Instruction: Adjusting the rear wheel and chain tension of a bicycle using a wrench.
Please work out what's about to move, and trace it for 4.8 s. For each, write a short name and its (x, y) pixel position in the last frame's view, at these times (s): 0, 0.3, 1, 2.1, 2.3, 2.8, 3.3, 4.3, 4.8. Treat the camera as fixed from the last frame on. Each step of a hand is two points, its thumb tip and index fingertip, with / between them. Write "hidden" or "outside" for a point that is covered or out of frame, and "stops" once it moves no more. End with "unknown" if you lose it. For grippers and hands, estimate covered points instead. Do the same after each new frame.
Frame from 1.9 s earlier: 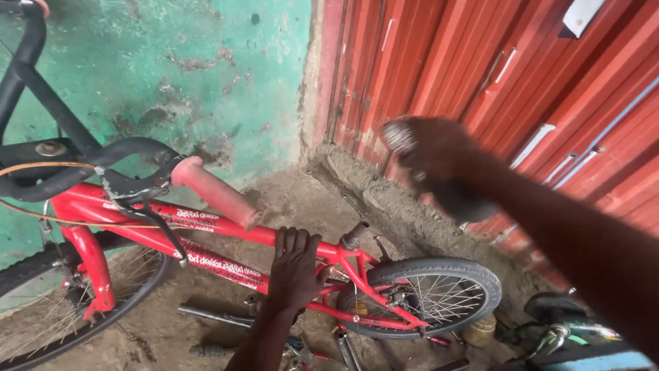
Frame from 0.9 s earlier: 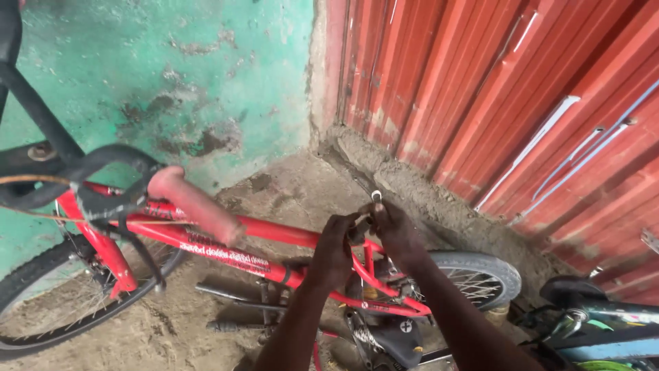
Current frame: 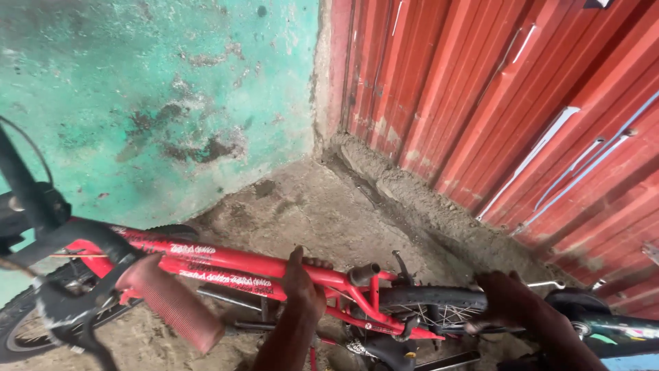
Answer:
red bicycle: (257, 273) (261, 263) (290, 244) (331, 232) (340, 230) (357, 238) (346, 253) (355, 295) (341, 280)
small silver wrench: (537, 284) (551, 297) outside hidden hidden hidden hidden hidden outside
left hand: (298, 247)/(309, 255) (304, 244)/(303, 250) (334, 238)/(334, 243) (358, 240)/(355, 256) (360, 233)/(359, 248) (359, 251)/(359, 248) (339, 319)/(343, 296) outside outside/(336, 370)
right hand: (472, 320)/(475, 281) (518, 326)/(521, 294) outside/(563, 348) unknown

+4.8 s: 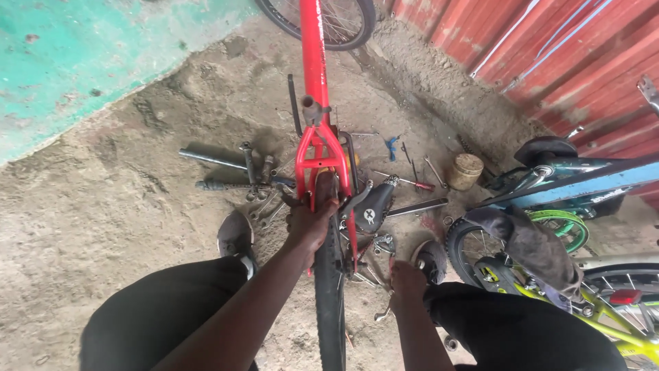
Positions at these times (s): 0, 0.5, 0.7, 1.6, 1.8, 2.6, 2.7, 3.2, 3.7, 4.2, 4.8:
red bicycle: (315, 118) (319, 121) (322, 117) (320, 118) (318, 125) (325, 123) (324, 119) (327, 111) (330, 117) (327, 119) (333, 116)
small silver wrench: (384, 311) (370, 280) (370, 280) (369, 274) (353, 269) (409, 189) (406, 190) (386, 194) (374, 194) (366, 188) (390, 172)
left hand: (336, 203)/(315, 207) (318, 189)/(317, 212) (300, 190)/(317, 205) (288, 180)/(309, 202) (291, 179)/(317, 196) (296, 191)/(313, 213) (300, 193)/(312, 210) (312, 198)/(310, 207) (334, 199)/(315, 202) (337, 204)/(309, 197) (297, 195)/(289, 209)
right hand: (399, 264)/(395, 267) (382, 266)/(376, 263) (379, 252)/(367, 253) (371, 283)/(368, 287) (356, 273)/(357, 265) (392, 188)/(380, 193) (384, 185)/(371, 192) (364, 198)/(353, 195) (360, 196)/(354, 192) (359, 197)/(357, 181) (370, 191)/(365, 189)

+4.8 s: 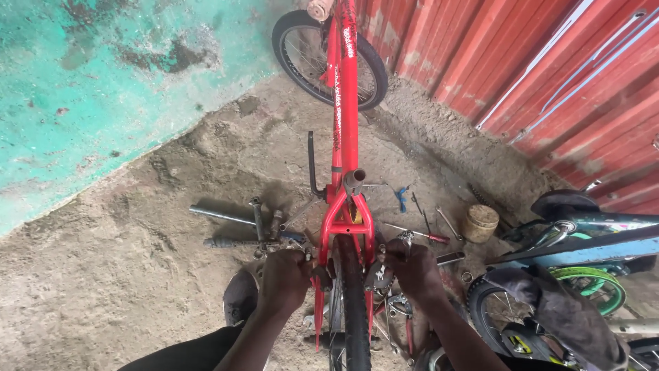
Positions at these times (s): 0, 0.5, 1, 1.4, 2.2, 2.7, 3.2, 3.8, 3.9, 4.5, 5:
small silver wrench: (406, 241) (405, 251) (400, 261) (379, 275) (397, 266) (409, 250) (404, 251) (403, 251) (404, 249) (402, 245) hidden
left hand: (311, 264)/(302, 278) (302, 267)/(295, 275) (305, 267)/(295, 277) (305, 264)/(298, 276) (304, 265)/(296, 274) (305, 272)/(304, 277) (312, 264)/(312, 268) (299, 267)/(298, 267) (302, 265)/(299, 255) (321, 265)/(330, 253) (319, 262)/(325, 256)
right hand: (385, 260)/(380, 257) (384, 265)/(379, 267) (375, 278)/(376, 271) (360, 284)/(364, 273) (376, 282)/(373, 278) (379, 262)/(376, 256) (378, 264)/(375, 262) (380, 261)/(375, 262) (383, 260)/(378, 261) (379, 261)/(373, 254) (381, 261)/(367, 260)

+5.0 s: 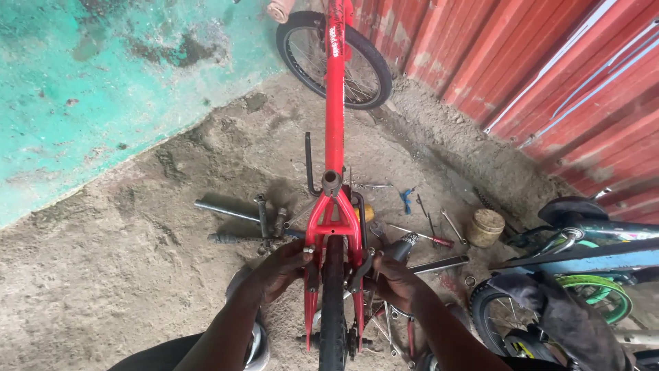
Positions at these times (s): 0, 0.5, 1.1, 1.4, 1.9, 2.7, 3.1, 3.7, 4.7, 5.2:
small silver wrench: hidden hidden (383, 280) (382, 283) (394, 284) (378, 293) (384, 290) (377, 289) (430, 237) (365, 296)
left hand: (310, 258)/(318, 253) (312, 258)/(319, 253) (310, 254)/(319, 246) (305, 253)/(311, 261) (304, 255)/(318, 263) (302, 256)/(320, 262) (301, 255)/(320, 262) (302, 253)/(321, 259) (298, 254)/(318, 269) (309, 252)/(318, 255)
right hand: (374, 260)/(361, 259) (370, 256)/(366, 249) (360, 296)/(364, 287) (360, 296)/(363, 293) (370, 287)/(372, 271) (365, 291)/(359, 296) (362, 294)/(363, 289) (364, 289)/(360, 289) (421, 246)/(418, 244) (357, 293)/(350, 297)

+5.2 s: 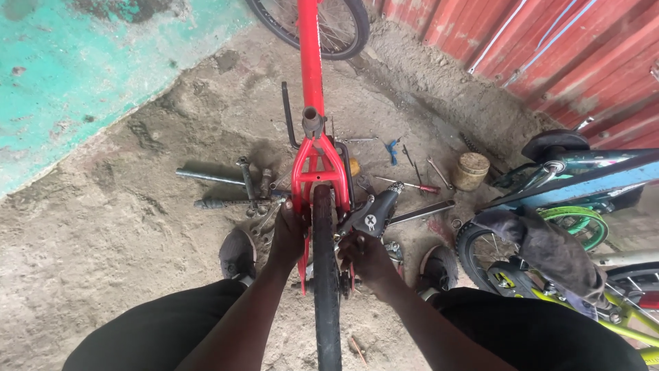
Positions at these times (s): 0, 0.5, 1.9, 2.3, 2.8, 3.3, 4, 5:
small silver wrench: (358, 242) (371, 235) (377, 216) (374, 239) (366, 240) (397, 193) (381, 221) (394, 270)
left hand: (298, 203)/(308, 207) (293, 201)/(309, 208) (285, 203)/(309, 215) (285, 203)/(309, 214) (287, 203)/(309, 213) (286, 201)/(311, 213) (292, 207)/(308, 206) (308, 199)/(317, 218)
right hand: (350, 240)/(343, 245) (354, 234)/(354, 233) (363, 206)/(361, 219) (357, 237)/(355, 236) (355, 233)/(351, 236) (370, 194)/(369, 188) (354, 227)/(361, 219) (406, 222)/(400, 225)

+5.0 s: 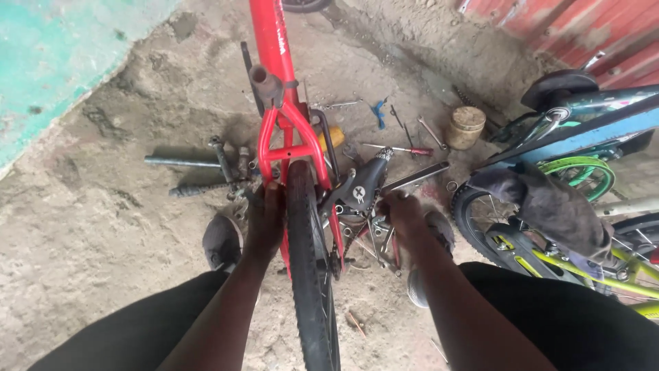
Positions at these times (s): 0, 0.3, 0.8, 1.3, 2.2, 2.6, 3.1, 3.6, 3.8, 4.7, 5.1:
red bicycle: (283, 103) (287, 101) (269, 107) (276, 112) (279, 127) (281, 133) (276, 117) (283, 114) (282, 113) (287, 110) (286, 109)
small silver wrench: (386, 241) (373, 265) (373, 265) (373, 265) (373, 265) (373, 265) hidden hidden hidden hidden hidden
yellow oil bottle with red cap: (331, 139) (331, 139) (331, 139) (331, 139) (322, 125) (335, 151) stops
left hand: (273, 184)/(286, 204) (273, 182)/(289, 198) (256, 192)/(276, 202) (268, 191)/(285, 200) unknown
right hand: (390, 195)/(385, 199) (376, 217)/(365, 222) (379, 203)/(372, 209) (353, 186)/(350, 191) (319, 137)/(323, 122) (340, 157)/(347, 136) (360, 186)/(345, 185) (340, 187)/(336, 201) (341, 207)/(342, 203) (336, 213)/(333, 225) (335, 228)/(329, 230)

